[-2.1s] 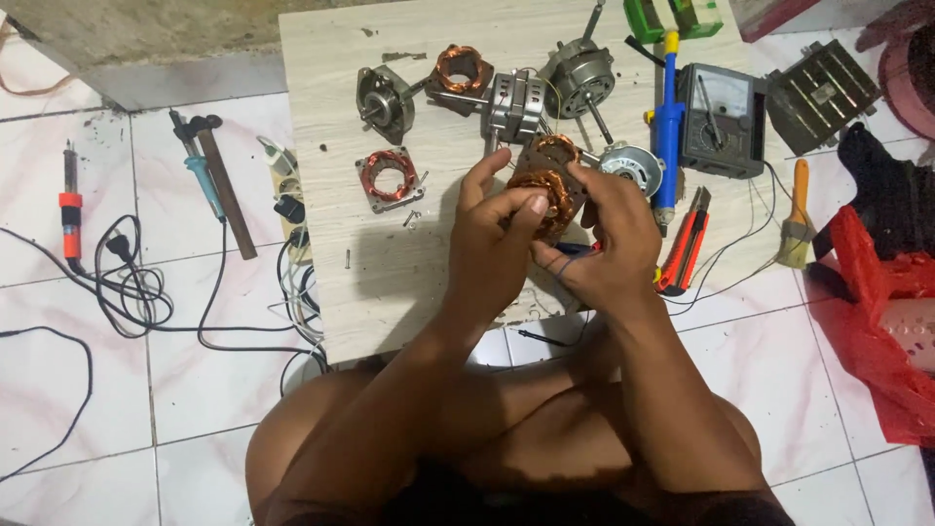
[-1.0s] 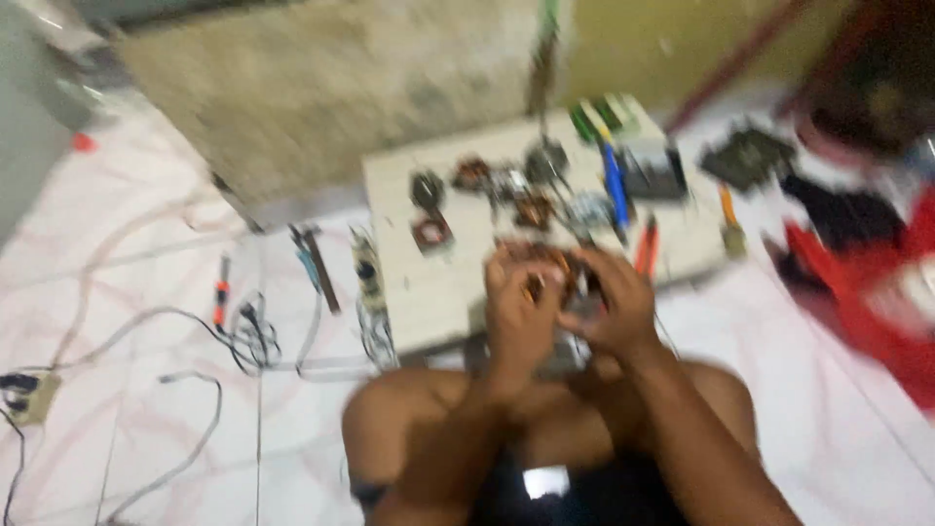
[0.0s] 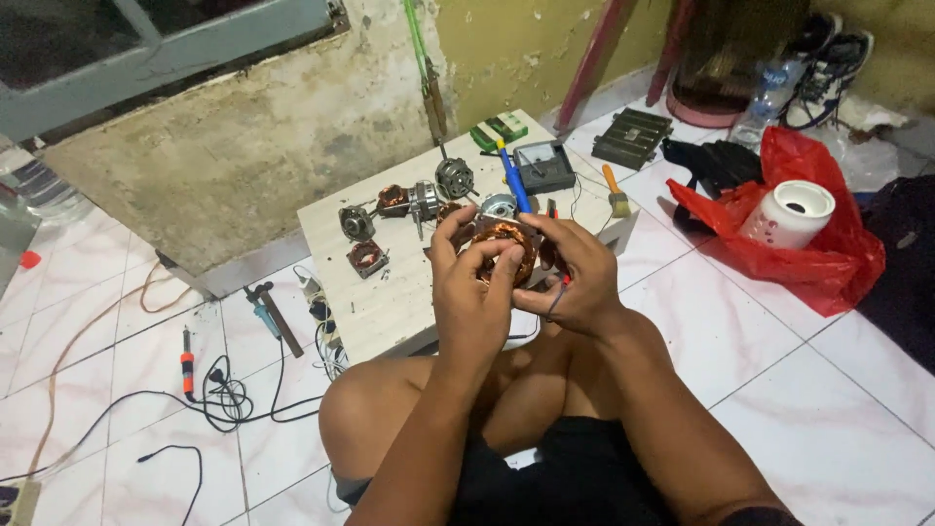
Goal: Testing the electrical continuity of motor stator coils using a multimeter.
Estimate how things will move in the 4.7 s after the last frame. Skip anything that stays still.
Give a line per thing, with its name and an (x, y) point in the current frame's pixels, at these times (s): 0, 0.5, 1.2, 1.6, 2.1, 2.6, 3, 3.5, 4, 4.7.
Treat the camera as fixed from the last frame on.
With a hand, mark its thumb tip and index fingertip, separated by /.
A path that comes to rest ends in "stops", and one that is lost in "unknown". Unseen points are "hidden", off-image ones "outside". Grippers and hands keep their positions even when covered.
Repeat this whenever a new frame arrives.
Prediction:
large stator with copper coils: (504, 251) (478, 230) (415, 202) (430, 201) (419, 214) (424, 200) (438, 193) (442, 189) (444, 193) (449, 200)
red multimeter probe: (565, 279) (534, 255) (459, 213) (459, 220) (459, 229) (469, 220) (479, 209) (482, 209) (485, 210) (491, 213)
left hand: (518, 249)/(514, 249) (492, 223)/(485, 224) (424, 200)/(421, 203) (434, 198)/(434, 201) (421, 210)/(418, 213) (435, 199)/(431, 201) (443, 193)/(442, 195) (451, 184)/(450, 191) (450, 193)/(449, 197) (432, 194)/(423, 186)
right hand: (501, 290)/(525, 214) (478, 257)/(499, 197) (419, 223)/(428, 172) (422, 222)/(441, 175) (420, 240)/(431, 188) (426, 230)/(440, 180) (441, 205)/(452, 173) (443, 212)/(459, 169) (441, 211)/(460, 167) (447, 228)/(458, 181)

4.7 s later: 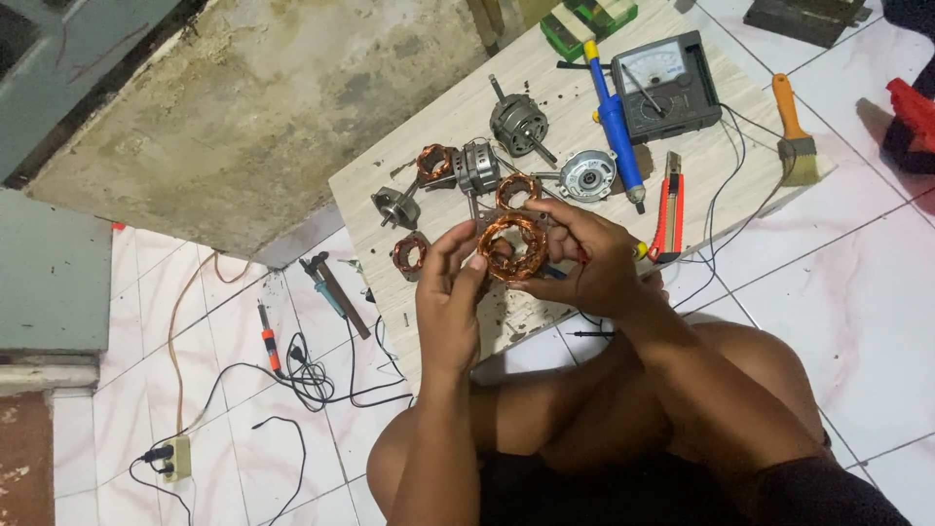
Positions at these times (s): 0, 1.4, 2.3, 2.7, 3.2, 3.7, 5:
large stator with copper coils: (513, 245) (514, 254) (525, 257) (495, 255) (501, 261) (512, 254) (495, 318)
red multimeter probe: (581, 253) (588, 263) hidden hidden (571, 270) (573, 286) (669, 336)
left hand: (483, 258)/(472, 225) (490, 263)/(494, 233) (498, 268)/(496, 245) (465, 263)/(474, 232) (469, 266)/(489, 232) (546, 279)/(486, 225) (442, 314)/(489, 274)
right hand: (515, 280)/(525, 206) (524, 256)/(528, 246) (534, 248)/(528, 254) (529, 275)/(537, 242) (507, 297)/(516, 215) (515, 277)/(525, 232) (730, 316)/(654, 301)

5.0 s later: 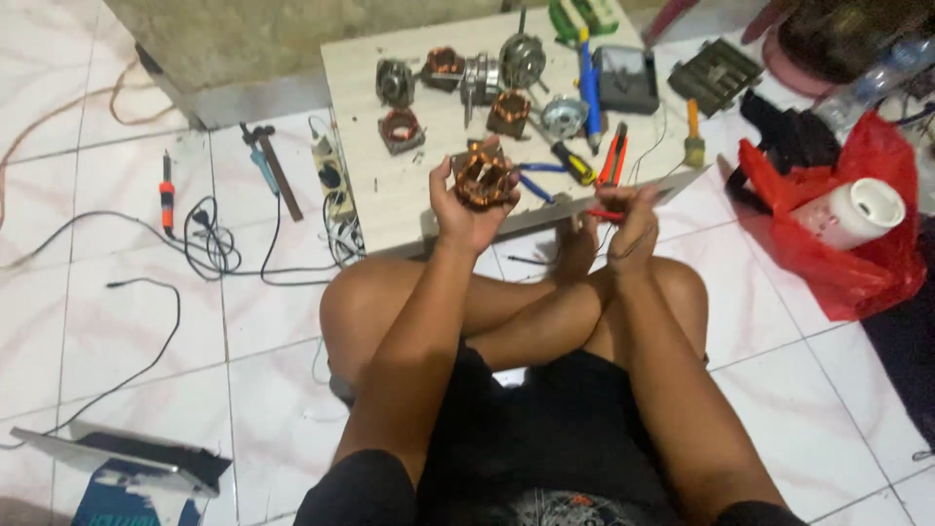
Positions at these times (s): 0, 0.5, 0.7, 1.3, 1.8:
large stator with copper coils: (484, 175) (474, 187) (463, 178) (475, 100) (487, 86)
red multimeter probe: (608, 215) (585, 222) (588, 216) (601, 81) (562, 86)
left hand: (444, 154)/(490, 138) (436, 158)/(479, 146) (431, 156)/(466, 158) (441, 65)/(482, 57) (455, 58)/(496, 54)
right hand: (657, 190)/(601, 193) (567, 201)/(570, 201) (563, 205)/(568, 201) (577, 73)/(580, 65) (544, 89)/(550, 76)

